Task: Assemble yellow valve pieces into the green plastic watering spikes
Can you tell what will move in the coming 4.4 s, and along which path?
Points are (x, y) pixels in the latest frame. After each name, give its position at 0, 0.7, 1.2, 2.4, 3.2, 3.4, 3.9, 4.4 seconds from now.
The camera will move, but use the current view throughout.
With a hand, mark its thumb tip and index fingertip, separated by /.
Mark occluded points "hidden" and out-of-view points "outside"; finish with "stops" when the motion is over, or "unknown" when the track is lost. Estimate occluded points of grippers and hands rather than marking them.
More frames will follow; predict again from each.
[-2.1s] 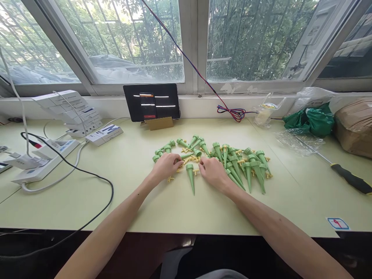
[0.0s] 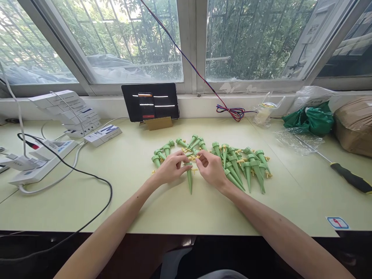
green plastic watering spike: (189, 177) (185, 164) stops
left hand: (192, 166)/(188, 167) (188, 156)/(186, 156) (186, 154)/(185, 153) (189, 156)/(187, 154) (192, 162)/(192, 152) stops

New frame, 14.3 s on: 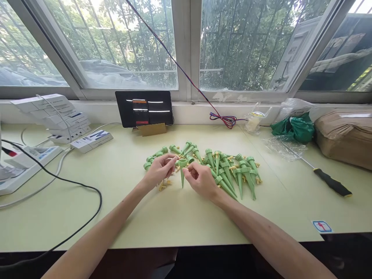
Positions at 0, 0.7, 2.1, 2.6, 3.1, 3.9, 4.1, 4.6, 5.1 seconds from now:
green plastic watering spike: (183, 171) hidden (232, 169) stops
yellow valve piece: (187, 169) hidden (237, 158) hidden hidden hidden hidden hidden hidden
left hand: (178, 159)/(179, 161) (177, 160)/(177, 166) (178, 163)/(178, 170) (178, 162)/(177, 169) (173, 158)/(174, 164) (172, 167)/(172, 164) (170, 168)/(170, 164) (170, 169)/(172, 166) (156, 153)/(158, 153)
right hand: (184, 171)/(190, 177) (206, 154)/(207, 159) (237, 162)/(239, 164) (240, 163)/(240, 168) (214, 178)/(219, 187) (180, 197)/(191, 203) stops

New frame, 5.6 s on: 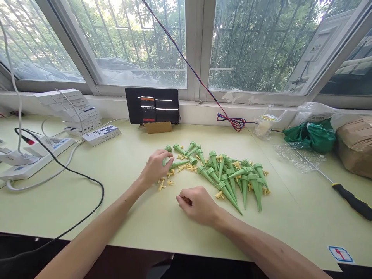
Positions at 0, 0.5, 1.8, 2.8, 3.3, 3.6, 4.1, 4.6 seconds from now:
green plastic watering spike: (192, 160) (192, 160) (191, 155) (181, 162) (180, 171) (182, 169) (178, 170) (158, 165)
left hand: (173, 158)/(174, 160) (184, 166)/(187, 165) (189, 154)/(191, 158) (172, 159)/(180, 158) (178, 163)/(183, 164) (178, 155)/(182, 159) (177, 160)/(181, 159) (165, 152)/(171, 158)
right hand: (180, 198)/(190, 206) (178, 198)/(188, 204) (179, 197)/(189, 203) (202, 169)/(191, 173) (185, 181)/(184, 189) (186, 181)/(188, 190) (182, 186)/(184, 193) (181, 188)/(177, 186)

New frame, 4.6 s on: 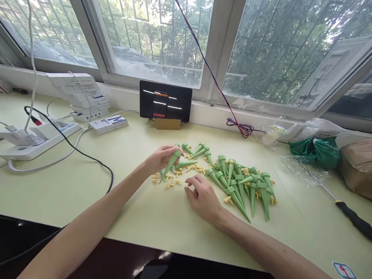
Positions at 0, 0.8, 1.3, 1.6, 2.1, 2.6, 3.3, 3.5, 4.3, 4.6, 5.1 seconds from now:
green plastic watering spike: (171, 162) (171, 161) (174, 162) (177, 165) (183, 165) (183, 165) (189, 171) (191, 174) (192, 176) (192, 177) (189, 174)
yellow valve piece: (170, 184) (167, 184) (175, 187) (179, 189) (187, 192) (193, 186) (202, 176) (203, 171) stops
left hand: (178, 149)/(182, 156) (177, 148)/(183, 156) (180, 150)/(185, 158) (182, 151)/(188, 157) (186, 152)/(192, 156) (187, 152)/(193, 158) (190, 157)/(195, 159) (192, 160)/(196, 162) (194, 163)/(197, 165) (194, 163)/(198, 165) (193, 159)/(198, 163)
right hand: (188, 188)/(184, 185) (170, 186)/(170, 189) (171, 209)/(175, 208) (188, 193)/(191, 198) (187, 194)/(191, 194) (189, 187)/(191, 191) (205, 171)/(203, 175) (209, 168)/(206, 171) (206, 170)/(202, 172) (206, 171)/(202, 172) (208, 168)/(204, 170)

